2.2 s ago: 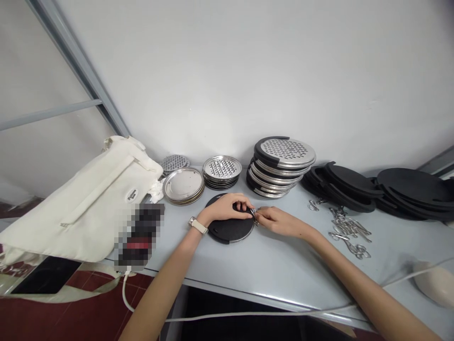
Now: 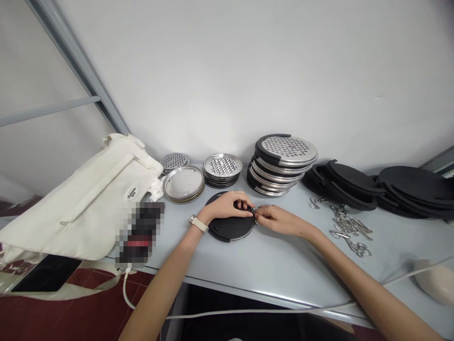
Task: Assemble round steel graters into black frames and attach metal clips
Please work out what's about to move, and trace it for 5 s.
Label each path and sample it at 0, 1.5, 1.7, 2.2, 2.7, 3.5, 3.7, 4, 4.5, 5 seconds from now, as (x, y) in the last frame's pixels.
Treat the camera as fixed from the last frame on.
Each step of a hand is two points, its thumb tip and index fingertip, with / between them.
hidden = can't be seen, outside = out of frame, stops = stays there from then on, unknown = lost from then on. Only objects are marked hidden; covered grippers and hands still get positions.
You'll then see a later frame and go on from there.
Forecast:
small metal clip: (255, 212) (254, 212) (255, 213) (256, 214) (255, 214) (252, 201) (252, 200) (254, 205) (253, 211) (254, 211)
left hand: (252, 216)/(256, 209) (252, 216)/(255, 210) (252, 216)/(254, 212) (254, 216)/(257, 210) (253, 215)/(254, 213) (251, 200)/(248, 201) (251, 199)/(248, 200) (252, 207)/(250, 195) (249, 216)/(259, 202) (249, 216)/(260, 204)
right hand: (257, 218)/(267, 225) (256, 219)/(266, 225) (257, 220)/(265, 227) (257, 220)/(265, 226) (259, 220)/(267, 223) (256, 206)/(258, 212) (257, 203)/(261, 213) (256, 207)/(262, 219) (259, 214)/(261, 226) (260, 214)/(261, 226)

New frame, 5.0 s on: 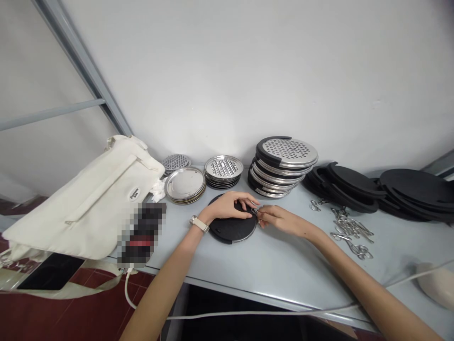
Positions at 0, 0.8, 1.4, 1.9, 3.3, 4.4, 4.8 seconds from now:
small metal clip: (255, 212) (255, 211) (256, 212) (255, 212) (255, 212) (257, 239) (259, 242)
left hand: (250, 217)/(261, 205) (252, 216)/(259, 207) (252, 216)/(259, 207) (252, 217)/(258, 208) (252, 217)/(262, 205) (254, 248)/(264, 234) (255, 250)/(265, 236)
right hand: (260, 215)/(262, 227) (258, 213)/(262, 225) (258, 214)/(261, 221) (258, 214)/(264, 224) (256, 213)/(262, 229) (259, 241)/(265, 259) (262, 246)/(264, 254)

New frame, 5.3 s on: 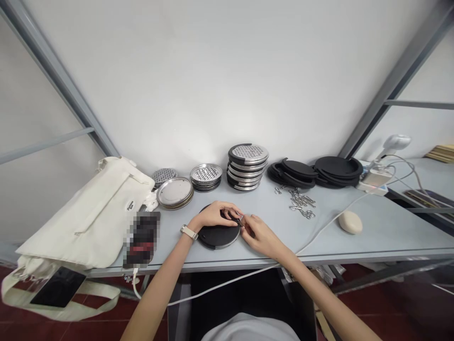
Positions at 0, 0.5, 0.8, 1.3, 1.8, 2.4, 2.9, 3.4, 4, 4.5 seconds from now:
left hand: (238, 226)/(243, 215) (239, 224)/(243, 219) (240, 223)/(241, 221) (239, 215)/(240, 217) (240, 224)/(242, 218) stops

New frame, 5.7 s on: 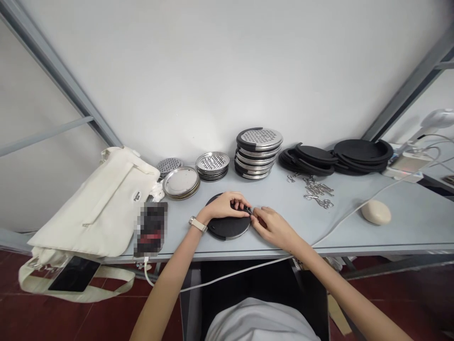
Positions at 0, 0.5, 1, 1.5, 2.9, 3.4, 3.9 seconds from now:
left hand: (249, 216)/(252, 210) (249, 216)/(251, 210) (249, 216)/(251, 209) (249, 216)/(251, 209) (249, 207)/(249, 209) stops

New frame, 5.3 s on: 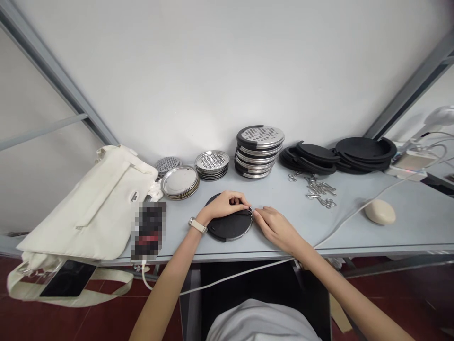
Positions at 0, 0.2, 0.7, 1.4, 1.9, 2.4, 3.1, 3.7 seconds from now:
left hand: (250, 207)/(250, 209) (250, 208)/(251, 209) (243, 207)/(251, 210) (248, 217)/(253, 210) stops

